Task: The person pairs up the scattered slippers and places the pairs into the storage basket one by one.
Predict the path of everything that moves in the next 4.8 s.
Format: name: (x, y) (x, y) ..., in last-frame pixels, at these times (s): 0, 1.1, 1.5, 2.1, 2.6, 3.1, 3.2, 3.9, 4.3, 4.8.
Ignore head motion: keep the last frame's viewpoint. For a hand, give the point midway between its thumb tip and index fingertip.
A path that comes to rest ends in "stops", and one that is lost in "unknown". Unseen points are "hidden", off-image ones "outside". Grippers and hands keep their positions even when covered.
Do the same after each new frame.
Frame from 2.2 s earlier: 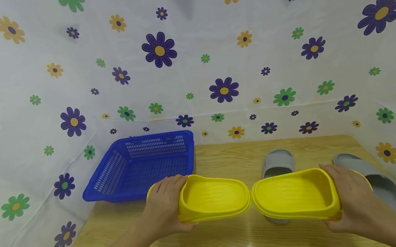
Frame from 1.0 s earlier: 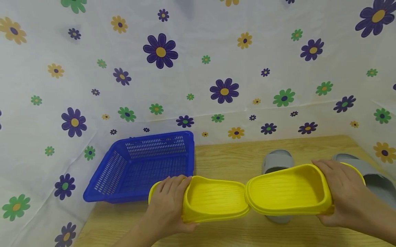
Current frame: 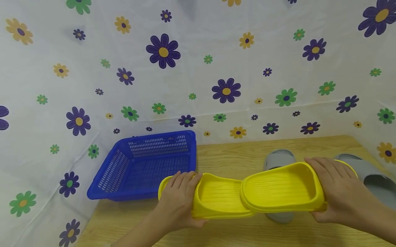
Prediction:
yellow slipper: (208, 196) (213, 194) (214, 191) (214, 190) (212, 190) (213, 189) (213, 188) (216, 188) stops
yellow slipper: (299, 187) (285, 181) (280, 177) (275, 178) (268, 176) (267, 175) (267, 175) (267, 176) stops
left hand: (198, 192) (204, 190) (206, 186) (207, 186) (209, 184) (211, 183) (211, 183) (214, 183) (214, 183) (218, 184)
right hand: (293, 183) (282, 177) (276, 173) (271, 174) (266, 172) (265, 171) (264, 171) (264, 173) (271, 176) (268, 172)

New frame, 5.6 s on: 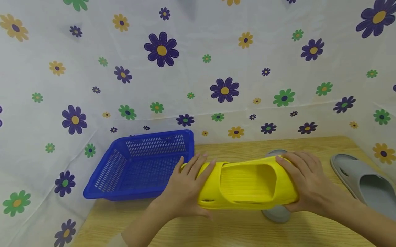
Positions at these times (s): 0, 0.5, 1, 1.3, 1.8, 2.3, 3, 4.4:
yellow slipper: (217, 187) (218, 190) (220, 194) (224, 194) (226, 196) (226, 195) (230, 194) (228, 201)
yellow slipper: (265, 181) (264, 182) (266, 187) (268, 188) (271, 189) (270, 189) (269, 188) (261, 196)
left hand: (208, 185) (206, 187) (210, 191) (213, 191) (212, 199) (210, 197) (215, 196) (214, 203)
right hand: (268, 176) (270, 180) (271, 181) (272, 182) (276, 183) (275, 183) (272, 182) (258, 191)

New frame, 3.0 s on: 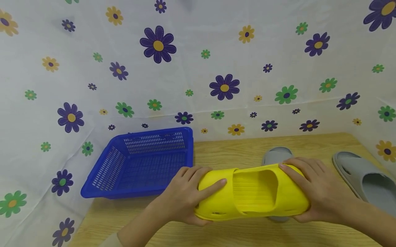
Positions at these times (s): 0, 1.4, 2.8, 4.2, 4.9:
yellow slipper: (228, 196) (226, 203) (221, 193) (197, 191) (184, 188)
yellow slipper: (269, 190) (260, 198) (251, 187) (226, 184) (211, 182)
left hand: (213, 197) (212, 204) (212, 191) (200, 186) (187, 184)
right hand: (272, 184) (257, 193) (248, 182) (226, 180) (211, 179)

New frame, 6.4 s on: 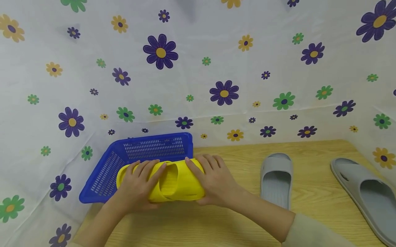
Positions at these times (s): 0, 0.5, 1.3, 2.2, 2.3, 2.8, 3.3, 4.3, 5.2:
yellow slipper: (157, 184) (153, 181) (137, 172) (128, 163) (129, 163) (132, 162) (141, 162) (144, 171) (146, 172)
yellow slipper: (179, 179) (172, 173) (159, 162) (152, 155) (153, 155) (154, 156) (159, 158) stops
left hand: (161, 180) (156, 174) (141, 167) (136, 159) (137, 159) (137, 158) (145, 158) (151, 154) (153, 157)
right hand: (184, 176) (183, 173) (176, 182) (176, 195) (176, 196) (175, 200) unknown

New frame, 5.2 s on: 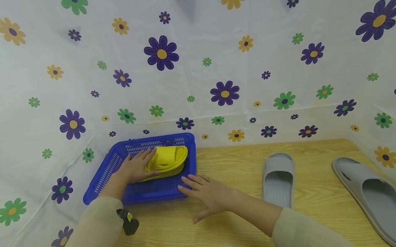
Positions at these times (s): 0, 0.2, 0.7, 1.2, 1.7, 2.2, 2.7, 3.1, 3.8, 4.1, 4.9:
left hand: (155, 158) (158, 158) (164, 159) (172, 159) (181, 158) (193, 156) (208, 156) (217, 156) (242, 161) (249, 161) (267, 164)

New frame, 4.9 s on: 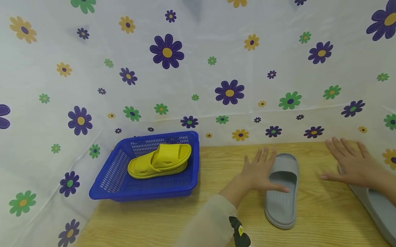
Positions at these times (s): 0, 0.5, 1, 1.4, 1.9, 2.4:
left hand: (271, 166) (282, 173) (284, 175) (282, 175) (281, 175) (280, 178)
right hand: (309, 155) (324, 159) (335, 164) (340, 173) (341, 176) (339, 177)

